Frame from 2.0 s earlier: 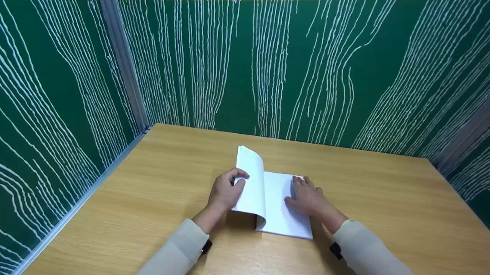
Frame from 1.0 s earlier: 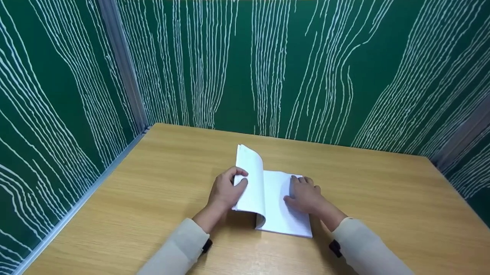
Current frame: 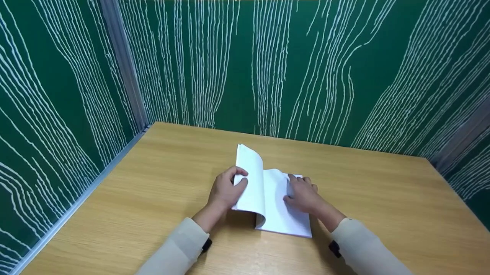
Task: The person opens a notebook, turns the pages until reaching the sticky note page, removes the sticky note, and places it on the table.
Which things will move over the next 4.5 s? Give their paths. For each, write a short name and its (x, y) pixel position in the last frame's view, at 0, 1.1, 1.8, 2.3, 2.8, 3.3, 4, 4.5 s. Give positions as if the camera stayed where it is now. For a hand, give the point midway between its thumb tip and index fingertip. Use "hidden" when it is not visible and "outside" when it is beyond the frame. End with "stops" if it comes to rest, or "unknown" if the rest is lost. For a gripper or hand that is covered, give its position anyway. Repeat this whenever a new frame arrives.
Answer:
right hand: (296, 184) (292, 184) (291, 183) (294, 176) (293, 173) (291, 174) (291, 172) (287, 180)

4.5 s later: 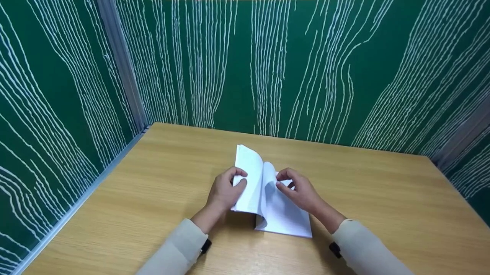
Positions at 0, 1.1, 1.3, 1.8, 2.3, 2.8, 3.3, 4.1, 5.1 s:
right hand: (286, 180) (274, 191) (277, 186) (294, 182) (300, 184) stops

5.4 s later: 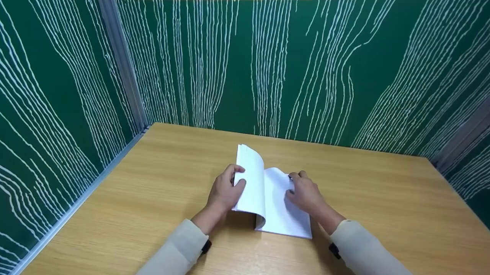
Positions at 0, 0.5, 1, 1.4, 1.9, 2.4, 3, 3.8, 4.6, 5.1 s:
right hand: (298, 182) (298, 180) (293, 178) (295, 172) (300, 166) (291, 176) (279, 185) (282, 182) (299, 184) (301, 185)

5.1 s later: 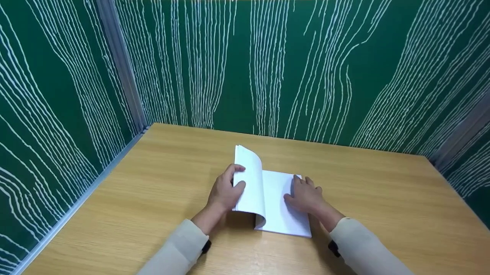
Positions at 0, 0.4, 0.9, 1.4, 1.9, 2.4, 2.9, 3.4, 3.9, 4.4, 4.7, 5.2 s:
right hand: (300, 184) (299, 184) (297, 183) (295, 182) (297, 175) (307, 171) (303, 171) (301, 168) (294, 174) (289, 178) (287, 181) (278, 186)

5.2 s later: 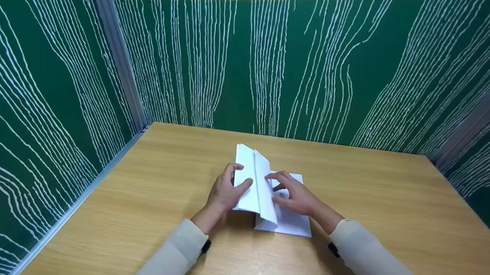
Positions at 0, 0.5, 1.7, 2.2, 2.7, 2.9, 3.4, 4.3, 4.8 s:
right hand: (277, 186) (280, 185) (302, 183) unknown

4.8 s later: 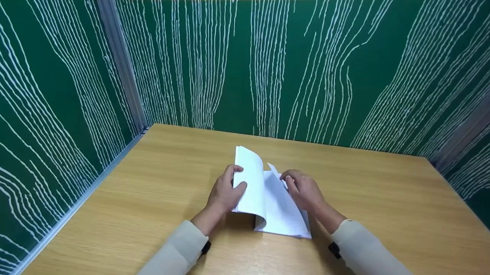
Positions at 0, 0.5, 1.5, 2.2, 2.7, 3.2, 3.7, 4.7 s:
right hand: (293, 176) (284, 182) (284, 197) stops

